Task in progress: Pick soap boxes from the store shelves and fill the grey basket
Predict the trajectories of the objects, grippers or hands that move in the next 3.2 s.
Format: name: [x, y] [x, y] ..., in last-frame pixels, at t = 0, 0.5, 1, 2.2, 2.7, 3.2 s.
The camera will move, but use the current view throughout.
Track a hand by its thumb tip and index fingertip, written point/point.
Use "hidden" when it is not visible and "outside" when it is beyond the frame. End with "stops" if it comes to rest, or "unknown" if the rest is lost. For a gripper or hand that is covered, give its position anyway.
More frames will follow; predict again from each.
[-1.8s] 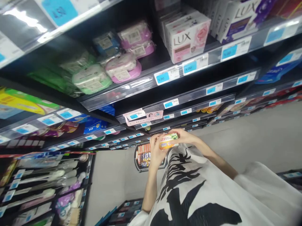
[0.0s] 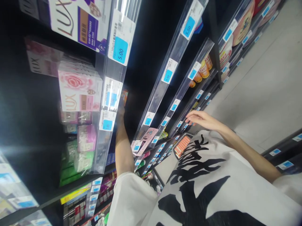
grey shopping basket: [183, 146] [183, 146] [183, 146] [183, 146] [184, 155] [179, 158]
right hand: [188, 119]/[186, 119] [186, 116]/[186, 116] [184, 125]/[185, 124] [179, 161]/[183, 158] [190, 155]/[188, 150] [186, 144]/[186, 140]

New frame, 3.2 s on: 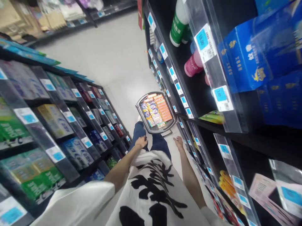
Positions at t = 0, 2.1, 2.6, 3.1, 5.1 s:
grey shopping basket: [156, 112] [160, 122] [164, 138] [170, 140] hidden
left hand: [147, 140]/[147, 139] [147, 113]/[144, 111] [148, 133]/[145, 132] [167, 124]/[167, 123] unknown

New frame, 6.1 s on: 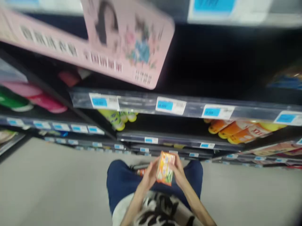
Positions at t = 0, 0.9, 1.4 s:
orange soap box: [166, 168] [146, 170] [153, 175]
left hand: [152, 166]/[162, 163] [149, 169]/[144, 163] [153, 173]/[151, 167]

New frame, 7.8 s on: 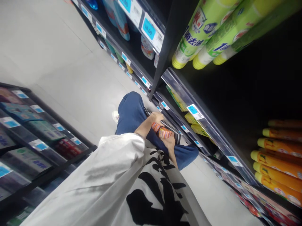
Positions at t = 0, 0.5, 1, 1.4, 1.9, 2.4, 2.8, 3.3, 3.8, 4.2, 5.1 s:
orange soap box: [165, 133] [188, 142] [181, 146] [175, 141] [170, 132] [173, 139] [170, 143] [164, 136] [170, 137] [169, 141] [154, 131]
orange soap box: hidden hidden hidden [185, 146] [191, 152] [202, 162] [203, 167] [203, 168] [198, 165] [201, 164] [197, 160]
left hand: [164, 127]/[160, 122] [165, 128]/[161, 123] [180, 143]/[181, 138] [179, 138]/[177, 132] [173, 134]/[167, 126] [175, 138]/[172, 131] [174, 136]/[176, 136] [170, 135]/[171, 130] [174, 133]/[172, 128] [173, 133]/[171, 131] [159, 131]/[159, 129]
right hand: [161, 138]/[169, 133] [193, 146]/[186, 139] [180, 150]/[188, 140] [185, 148]/[190, 140] [195, 152]/[194, 146] [197, 158]/[201, 153] [198, 163]/[204, 161] [199, 164]/[203, 163] [196, 157]/[199, 152] [196, 161]/[200, 155] [193, 156]/[195, 151]

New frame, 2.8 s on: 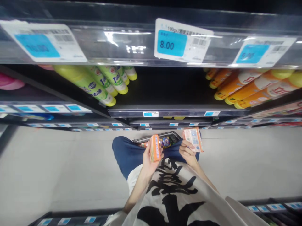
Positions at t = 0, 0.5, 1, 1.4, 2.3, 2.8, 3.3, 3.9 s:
orange soap box: [155, 148] [148, 147] [153, 145] [154, 148] [142, 151] [141, 153] [154, 146] [146, 144]
orange soap box: [193, 140] [192, 141] [189, 142] [189, 139] [186, 139] [181, 136] [166, 138] [156, 132]
left hand: [152, 141]/[157, 140] [151, 143]/[149, 139] [150, 139]/[151, 137] [149, 141]/[152, 139] [144, 147]/[144, 146] [143, 148]/[142, 147] [150, 138]/[153, 136] [136, 133]/[145, 128]
right hand: [188, 140]/[188, 135] [188, 141]/[188, 138] [183, 138]/[182, 133] [186, 141]/[183, 134] [181, 139]/[179, 135] [183, 135]/[181, 128] [165, 139]/[168, 131] [152, 135]/[158, 130]

